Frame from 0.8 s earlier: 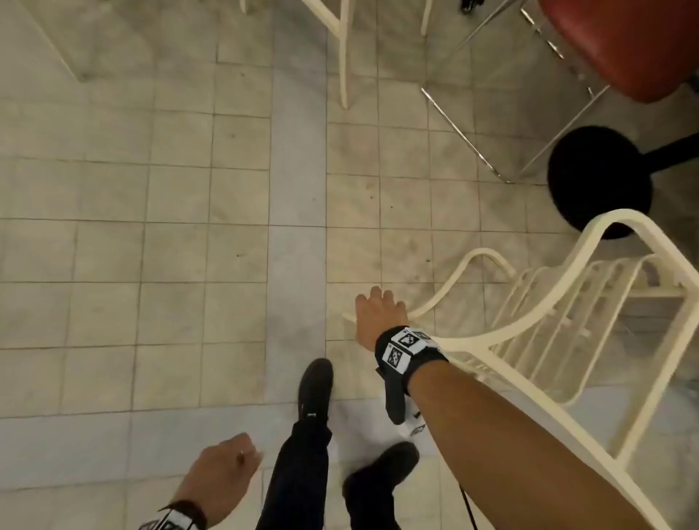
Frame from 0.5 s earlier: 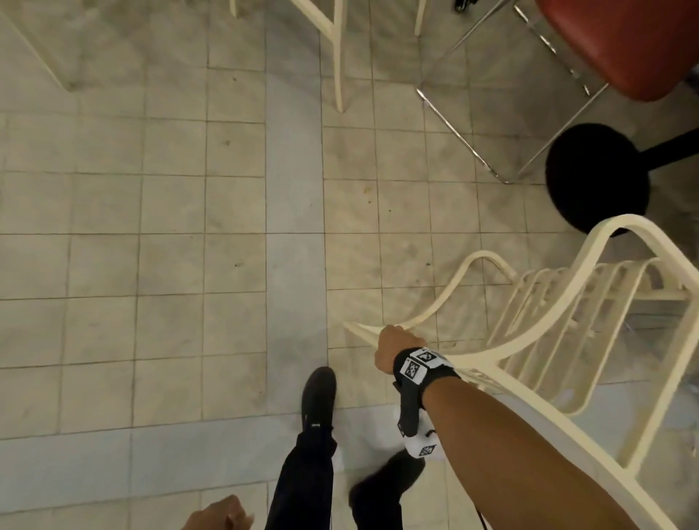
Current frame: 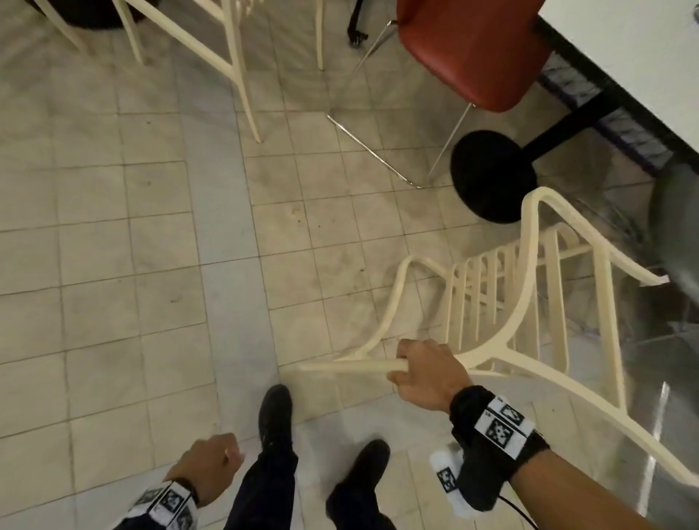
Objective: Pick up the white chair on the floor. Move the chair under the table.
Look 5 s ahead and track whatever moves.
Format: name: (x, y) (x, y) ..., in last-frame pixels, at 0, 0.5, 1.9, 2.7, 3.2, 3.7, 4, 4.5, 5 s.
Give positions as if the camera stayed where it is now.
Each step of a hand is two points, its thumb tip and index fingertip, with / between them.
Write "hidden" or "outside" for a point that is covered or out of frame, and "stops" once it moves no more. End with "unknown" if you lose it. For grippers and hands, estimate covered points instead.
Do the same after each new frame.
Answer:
white slatted armchair: (497, 322) (684, 428) outside outside outside outside outside outside outside
left hand: (243, 446)/(230, 464) (410, 441)/(413, 392) (562, 434)/(533, 395) (566, 434)/(542, 382) (567, 475)/(561, 405) (397, 505)/(395, 493) (559, 400)/(536, 400) (598, 259)/(591, 281) (614, 211)/(606, 224)
right hand: (392, 373)/(397, 367) outside/(670, 521) outside outside (663, 496)/(631, 475) (630, 437)/(629, 420) (640, 396)/(646, 384) (634, 346)/(648, 339) (646, 302)/(659, 289)

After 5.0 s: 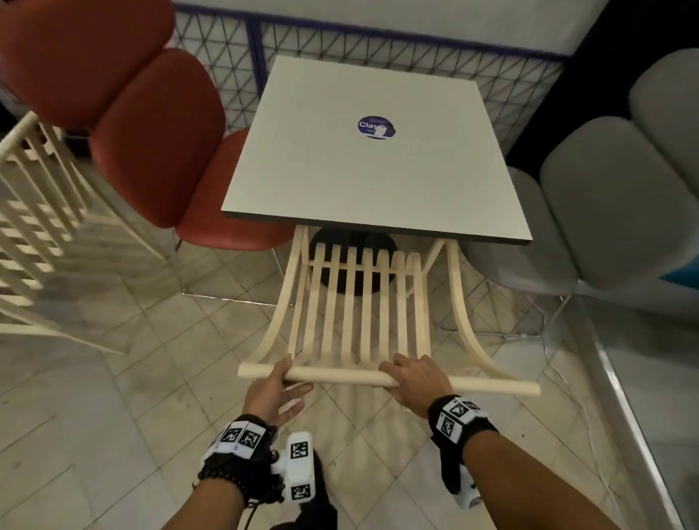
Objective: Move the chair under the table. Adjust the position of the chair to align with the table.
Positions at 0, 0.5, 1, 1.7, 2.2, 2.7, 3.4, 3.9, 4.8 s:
white slatted armchair: (366, 322) (361, 316) (367, 312) (370, 304) (369, 301) (368, 303) (372, 290) (373, 289) (373, 285)
left hand: (293, 360)/(299, 370) (263, 348)/(263, 366) (262, 359)/(254, 373) (253, 350)/(248, 359) (254, 349)/(249, 360) (250, 350)/(242, 362) (271, 328)/(266, 338) (271, 324)/(264, 337) (338, 332)/(319, 333)
right hand: (387, 397)/(388, 382) (509, 366)/(524, 386) (503, 376)/(504, 385) (500, 369)/(500, 375) (499, 364)/(501, 369) (497, 370)/(497, 374) (506, 341)/(507, 348) (501, 341)/(500, 348) (415, 340)/(424, 343)

